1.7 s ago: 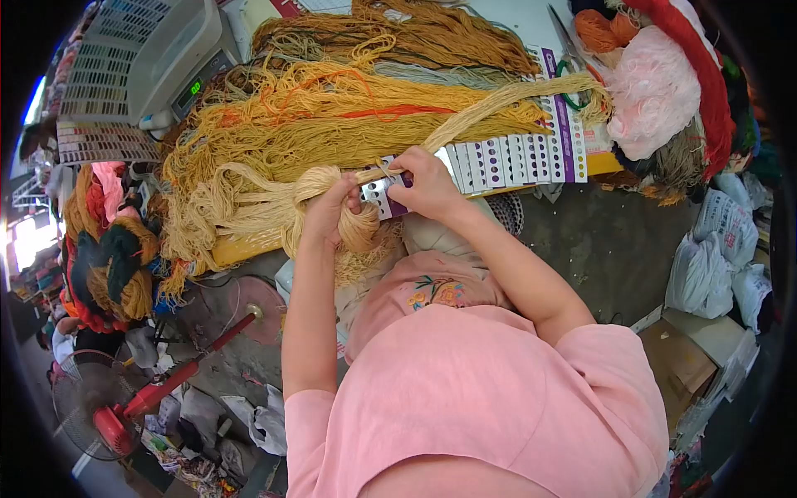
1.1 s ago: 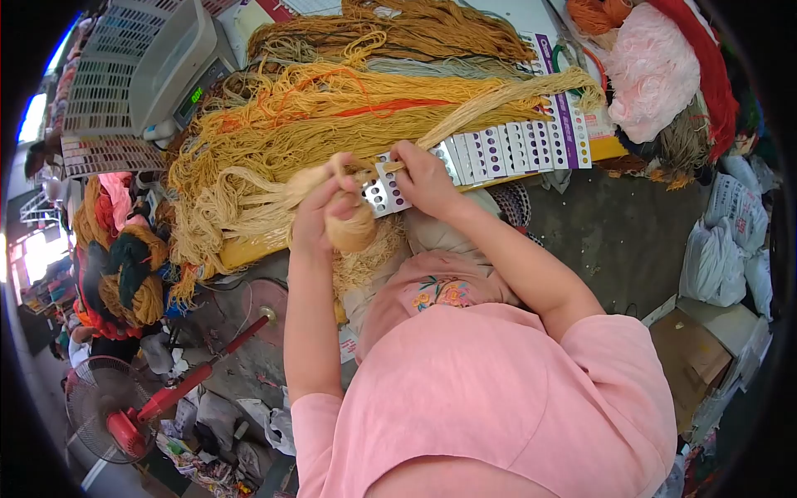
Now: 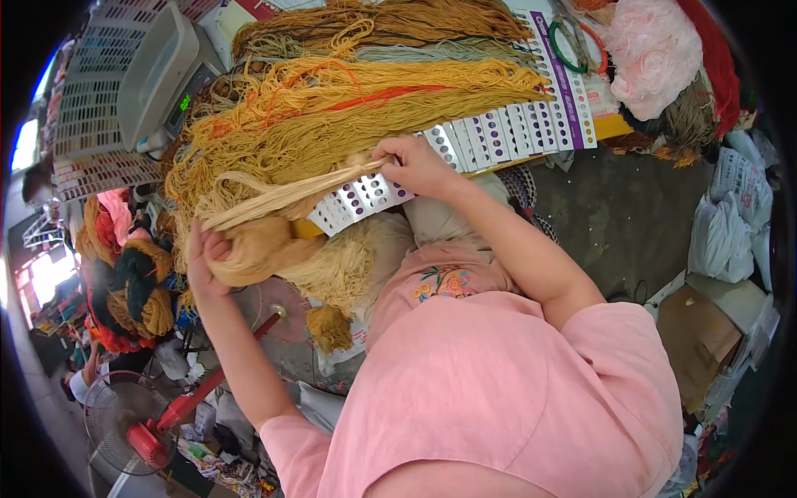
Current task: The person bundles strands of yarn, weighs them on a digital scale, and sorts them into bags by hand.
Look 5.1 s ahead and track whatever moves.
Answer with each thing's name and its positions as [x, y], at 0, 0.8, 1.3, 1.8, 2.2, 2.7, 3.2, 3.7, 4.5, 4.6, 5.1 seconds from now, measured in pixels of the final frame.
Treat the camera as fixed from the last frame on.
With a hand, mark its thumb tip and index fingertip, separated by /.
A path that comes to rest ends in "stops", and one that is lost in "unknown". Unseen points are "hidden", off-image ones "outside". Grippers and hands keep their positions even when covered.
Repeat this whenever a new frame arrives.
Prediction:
large beige yarn bundle: [255, 249] [291, 224] [308, 211] [315, 207] [307, 206] [223, 261] [272, 299] [288, 289] [286, 275] [279, 281] [272, 277]
thin beige yarn hank: [293, 193] [345, 180] [360, 171] [371, 160] [358, 163] [273, 196] hidden hidden hidden hidden hidden
thin beige yarn hank: hidden hidden hidden hidden hidden hidden hidden hidden [541, 90] [551, 93] [602, 34]
left hand: [192, 225]/[203, 231] [326, 179]/[336, 169] [366, 175]/[369, 168] [368, 168]/[374, 172] [358, 167]/[363, 168] [173, 227]/[181, 223] [243, 282]/[262, 290] [254, 275]/[276, 289] [183, 320]/[186, 321] [178, 343]/[185, 354] [246, 234]/[253, 225]
right hand: [387, 167]/[380, 162] [382, 168]/[375, 159] [382, 168]/[377, 160] [389, 156]/[387, 152] [374, 172]/[367, 161] [374, 176]/[369, 161] [336, 229]/[336, 226] [319, 248]/[315, 251] outside unknown

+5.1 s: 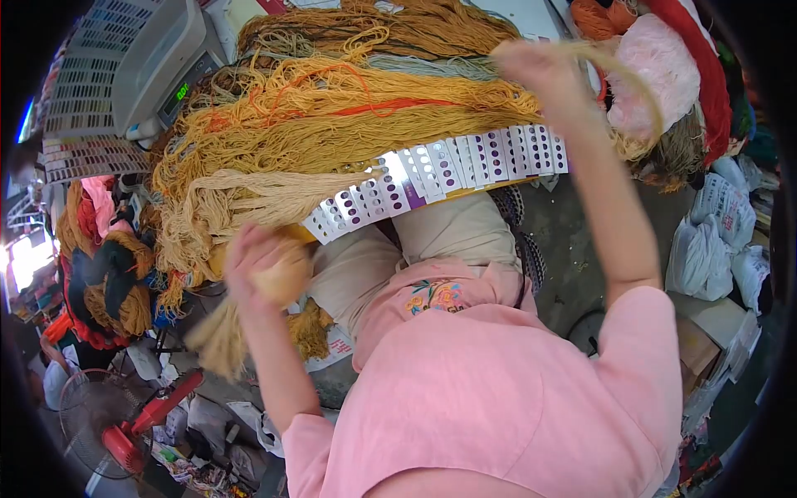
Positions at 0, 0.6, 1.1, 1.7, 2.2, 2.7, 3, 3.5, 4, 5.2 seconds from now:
large beige yarn bundle: [268, 284] [341, 200] [344, 199] [341, 208] [359, 201] [242, 247] [311, 208] [266, 250] [259, 299] [267, 316]
thin beige yarn hank: [616, 72] [526, 95] [521, 107] [502, 149] [474, 147] [306, 179] [375, 170] [311, 192] hidden hidden
white and purple punched thread cards: [442, 168] [462, 163] [464, 162] [455, 173] [458, 167] [451, 167] [451, 166] [451, 170] [440, 168] [440, 168]
left hand: [242, 236]/[251, 228] [391, 181]/[394, 184] [385, 171]/[386, 172] [352, 174]/[362, 158] [378, 170]/[388, 171] [180, 213]/[188, 210] [348, 179]/[350, 169] [231, 207]/[242, 206] [203, 281]/[219, 281] [236, 298]/[254, 271]
right hand: [519, 58]/[511, 58] [415, 182]/[418, 155] [415, 180]/[411, 161] [421, 169]/[418, 152] [409, 176]/[397, 170] [410, 173]/[403, 169] [402, 164]/[394, 161] [397, 181]/[399, 154] [371, 193]/[370, 187] [314, 252]/[315, 256]

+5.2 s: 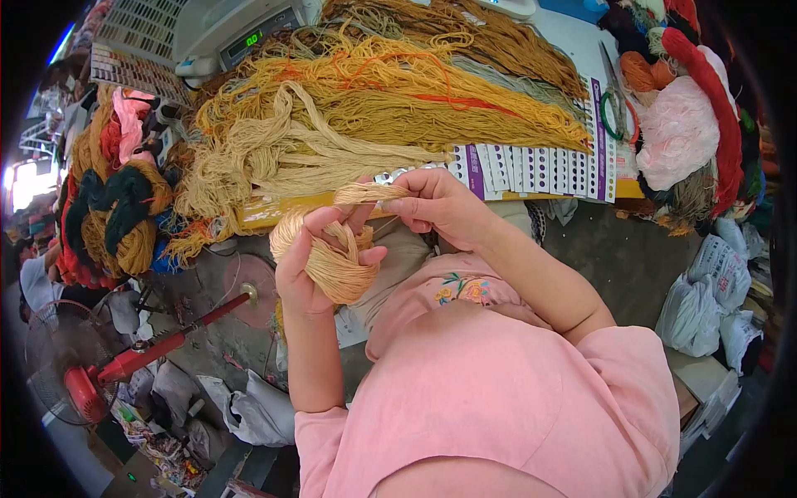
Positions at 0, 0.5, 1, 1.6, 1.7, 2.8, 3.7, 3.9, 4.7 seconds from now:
large beige yarn bundle: [326, 259] [304, 259] [268, 270] [244, 299] [257, 291] [421, 168] [435, 165] [425, 162] [297, 196]
thin beige yarn hank: [367, 193] [442, 151] [569, 147] [672, 121] [687, 116] [573, 113] [569, 118] [564, 121] [378, 147]
white and purple punched thread cards: [473, 171] [473, 171] [473, 171] [473, 171] [473, 171] [491, 182] [495, 179] [498, 180] [487, 179]
left hand: [298, 231]/[334, 203] [219, 253]/[225, 252] [214, 245]/[216, 245] [179, 316]/[181, 313] [199, 287]/[200, 291] [467, 162]/[472, 165] [466, 157]/[473, 147] [467, 156]/[470, 162] [235, 142]/[239, 135]
right hand: [392, 205]/[389, 210] [553, 111]/[537, 112] unknown

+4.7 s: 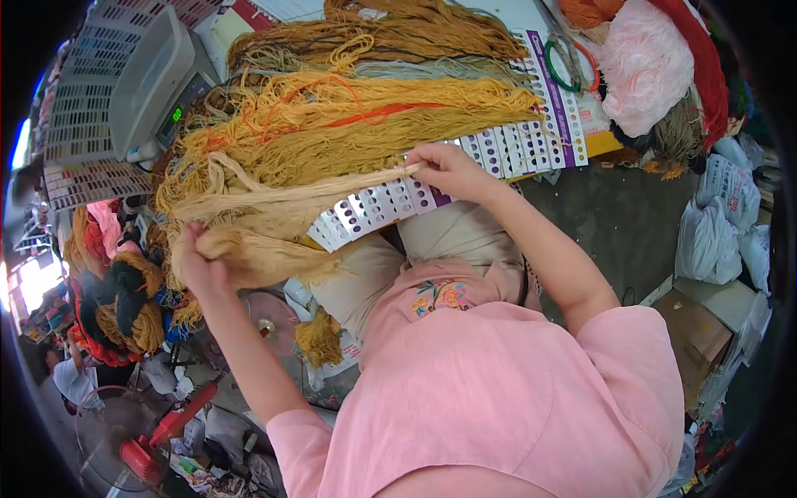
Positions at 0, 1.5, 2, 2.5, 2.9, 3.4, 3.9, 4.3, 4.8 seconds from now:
large beige yarn bundle: [255, 255] [202, 349] [317, 310] [314, 303] [289, 303] [264, 318] [365, 191] stops
thin beige yarn hank: hidden hidden hidden hidden [368, 194] [592, 130] [545, 93] [538, 97] [539, 112]
left hand: [185, 229]/[188, 220] [146, 361]/[149, 345] [287, 286]/[305, 314] [281, 283]/[308, 316] [248, 296]/[269, 323] [212, 295]/[215, 293] [424, 164]/[426, 164] [422, 172]/[426, 173] [406, 165]/[409, 167]
right hand: [415, 175]/[409, 172] [541, 249]/[544, 234] [480, 207]/[483, 202] [355, 271]/[352, 272] [485, 118]/[456, 115] [655, 44]/[639, 32] [447, 150]/[449, 149] [441, 180]/[440, 160] [447, 180]/[442, 158]

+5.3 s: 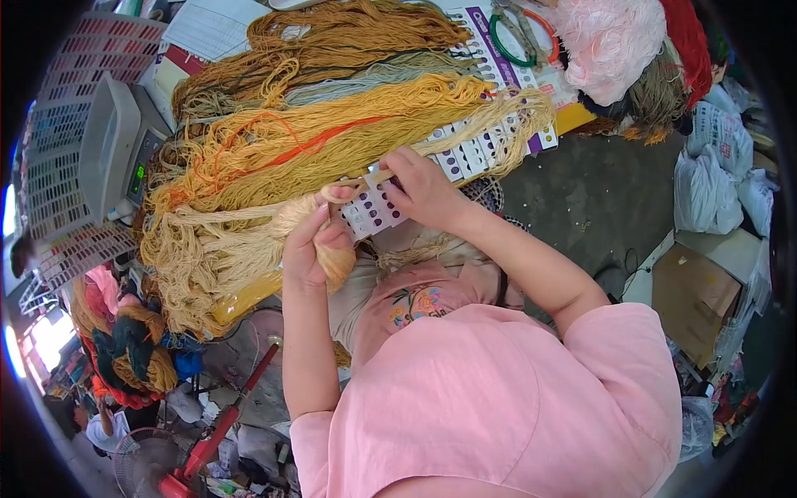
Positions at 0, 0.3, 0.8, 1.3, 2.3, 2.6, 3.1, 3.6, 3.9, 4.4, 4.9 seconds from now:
large beige yarn bundle: [321, 243] [332, 219] [322, 239] [286, 279] [290, 277] [283, 285] [250, 296] [264, 266] [293, 239] [313, 215] [233, 296]
thin beige yarn hank: [486, 118] [481, 117] [417, 145] [338, 196] [337, 192] [329, 202] [270, 225] [322, 202] [350, 192] [368, 176] [264, 220]
left hand: [326, 208]/[335, 188] [380, 195]/[386, 187] [324, 187]/[333, 186] [221, 237]/[240, 251] [240, 220]/[248, 218] [246, 247]/[255, 227] [168, 280]/[181, 287] [288, 227]/[287, 213] [328, 208]/[333, 190] [362, 191]/[365, 199] [165, 256]/[175, 246]
right hand: [393, 186]/[387, 167] [398, 174]/[392, 160] [381, 187]/[374, 182] [383, 189]/[375, 179] [519, 184]/[546, 146] [407, 201]/[409, 198] [386, 218]/[392, 207] [378, 188]/[374, 178] [383, 189]/[379, 178] [382, 174]/[380, 167] [371, 191]/[364, 168]

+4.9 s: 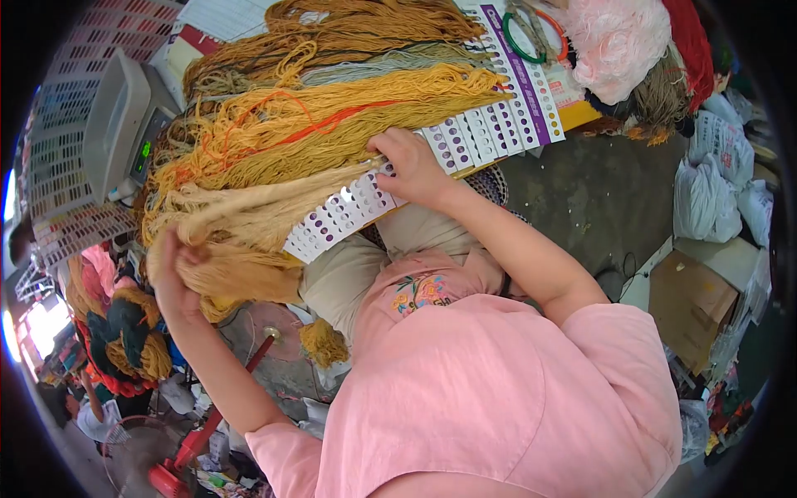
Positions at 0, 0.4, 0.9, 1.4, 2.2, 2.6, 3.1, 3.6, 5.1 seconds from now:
large beige yarn bundle: [237, 274] [257, 337] [254, 319] [253, 316] [297, 252] [341, 197] [339, 196] [337, 204] [316, 254]
thin beige yarn hank: hidden hidden hidden [294, 226] [503, 37] [502, 39] [493, 61] [494, 78] [348, 168]
white and purple punched thread cards: [421, 164] [413, 161] [413, 161] [413, 161] [413, 161] [428, 165] [429, 168] [426, 168] [431, 141]
left hand: [168, 229]/[179, 220] [210, 315]/[217, 316] [218, 311]/[228, 277] [227, 313]/[253, 308] [295, 192]/[309, 183] [398, 169]/[399, 173] [394, 159]/[401, 163] [357, 166]/[368, 160] [263, 169]/[272, 184]
right hand: [382, 174]/[376, 150] [351, 215]/[342, 200] [289, 289]/[280, 283] [342, 146]/[328, 159] [431, 125]/[430, 124] [427, 152]/[428, 141] [415, 175]/[410, 152] [417, 169]/[414, 148] [402, 157]/[398, 151]

